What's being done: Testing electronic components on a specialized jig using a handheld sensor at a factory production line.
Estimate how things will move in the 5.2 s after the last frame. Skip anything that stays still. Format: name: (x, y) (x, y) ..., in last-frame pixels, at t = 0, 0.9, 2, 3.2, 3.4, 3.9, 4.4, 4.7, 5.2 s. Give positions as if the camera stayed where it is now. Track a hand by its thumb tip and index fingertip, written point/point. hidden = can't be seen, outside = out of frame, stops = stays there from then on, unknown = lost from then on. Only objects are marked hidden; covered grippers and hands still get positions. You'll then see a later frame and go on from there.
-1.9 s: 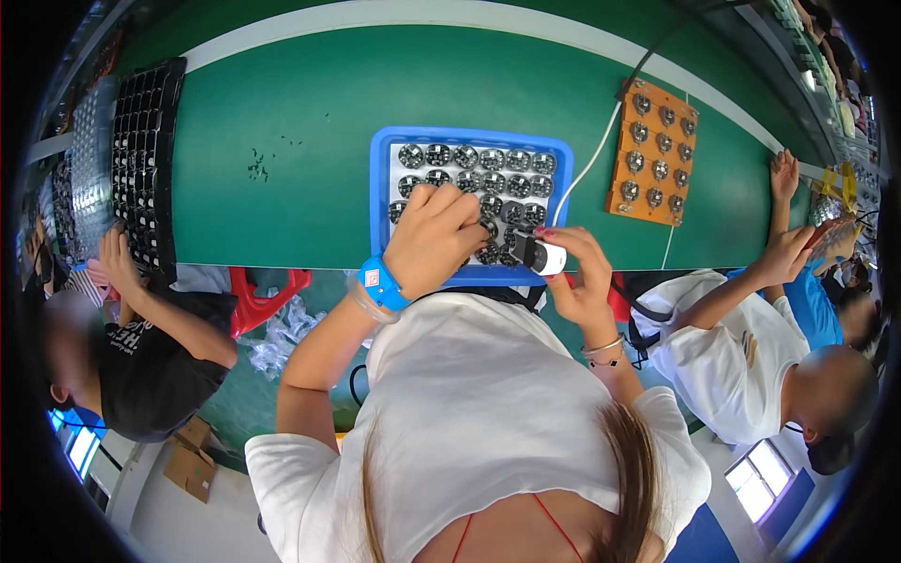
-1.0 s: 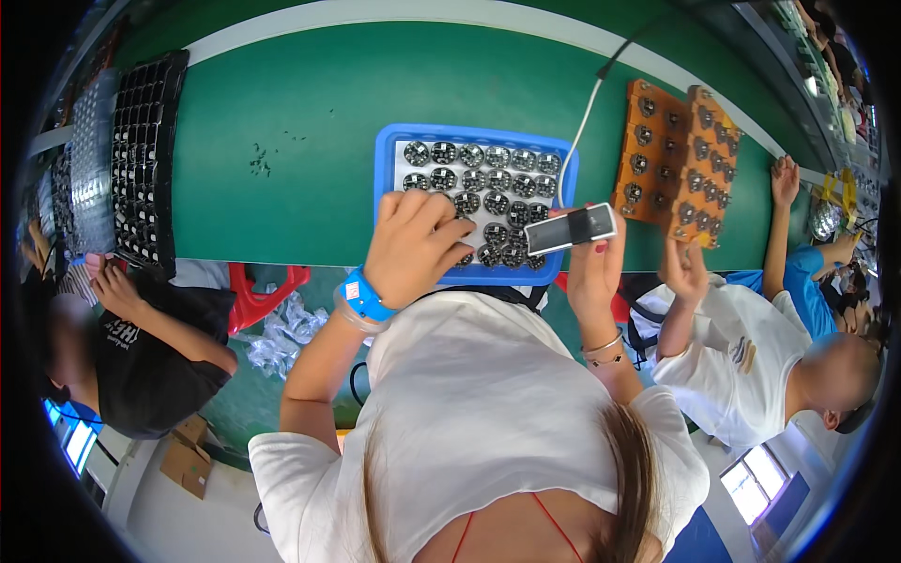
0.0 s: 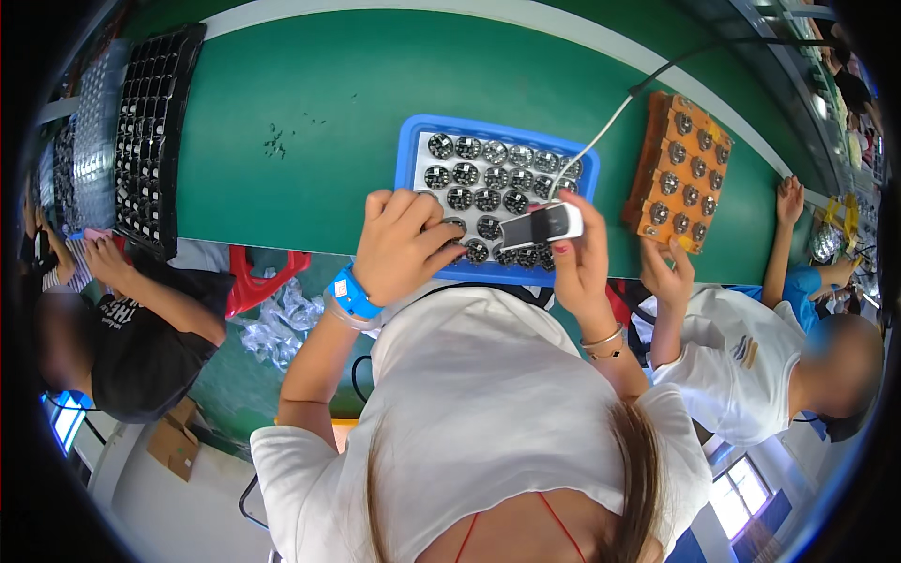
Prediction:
white and black corded handheld sensor: (543, 227) (479, 251) (428, 276) (453, 265) (459, 264) (527, 265) (571, 252) (570, 260) (549, 269)
left hand: (460, 253)/(460, 237) (419, 247)/(420, 230) (405, 277)/(402, 265) (421, 270)/(421, 257) (424, 271)/(423, 258) (478, 265)/(482, 258) (489, 262)/(488, 255) (518, 266)/(519, 256) (515, 271)/(513, 269)
right hand: (552, 241)/(559, 195) (485, 261)/(484, 228) (441, 283)/(426, 259) (464, 274)/(458, 247) (470, 274)/(465, 246) (531, 276)/(535, 248) (574, 267)/(582, 235) (573, 274)/(582, 244) (552, 282)/(556, 257)

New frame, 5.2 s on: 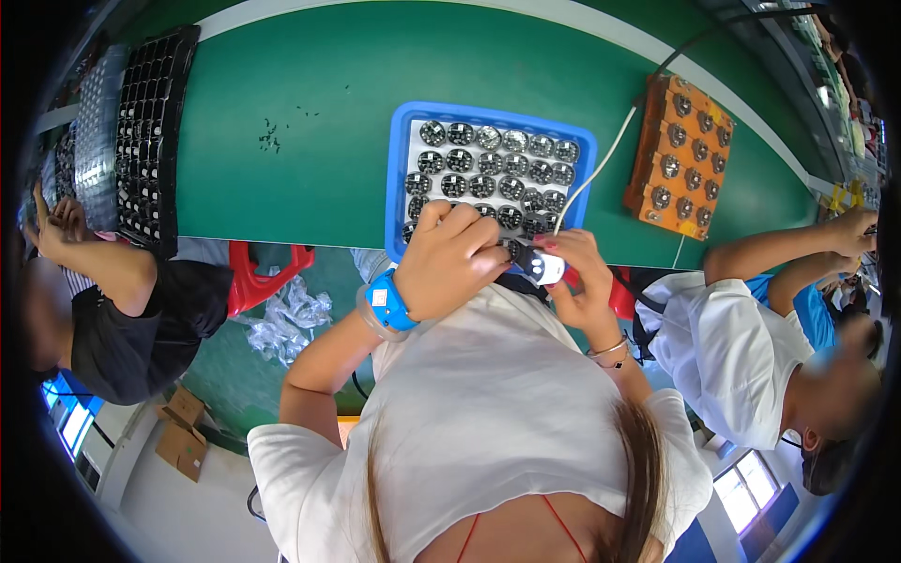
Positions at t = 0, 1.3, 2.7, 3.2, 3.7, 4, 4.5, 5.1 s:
white and black corded handheld sensor: (538, 263) (618, 258) (738, 247) (797, 266) (749, 266) (764, 267) (754, 153) (563, 158)
blue tray of round components: (490, 187) (490, 187) (472, 178) outside outside stops
orange jig board with twelve round components: (686, 156) (686, 156) (686, 156) (686, 156) (689, 204) (675, 192) (565, 157) (498, 181)
left hand: (500, 266)/(496, 263) (549, 255)/(548, 251) (497, 253)/(489, 189) (672, 18)/outside (735, 140)/(729, 125) (729, 151)/(723, 134) (576, 214)/(559, 149) (408, 185)/(406, 120)
right hand: (542, 278)/(544, 249) (618, 270)/(628, 241) (747, 253)/(750, 238) (795, 276)/(797, 274) (749, 274)/(752, 273) (765, 276)/(764, 275) (764, 183)/(770, 161) (560, 179)/(567, 111)

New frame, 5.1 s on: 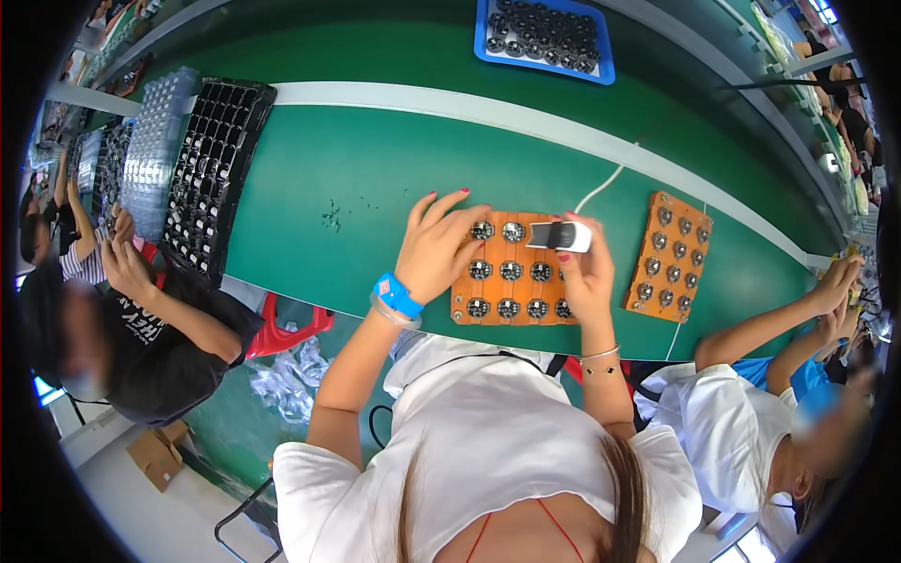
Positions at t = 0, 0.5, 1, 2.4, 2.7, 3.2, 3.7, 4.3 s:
white and black corded handheld sensor: (560, 236) (528, 233) (559, 223) (629, 229) (620, 260) (607, 262) (602, 264) (587, 262)
left hand: (472, 244)/(480, 206) (483, 248)/(490, 196) (534, 237)/(541, 197) (579, 230)/(590, 200) (572, 264)/(583, 243) (578, 265)/(585, 246) (544, 262)/(552, 243) (534, 269)/(541, 250)
right hand: (558, 247)/(565, 212) (522, 245)/(528, 209) (560, 234)/(561, 207) (631, 241)/(637, 214) (619, 268)/(622, 243) (607, 270)/(610, 246) (599, 273)/(604, 249) (588, 272)/(591, 246)

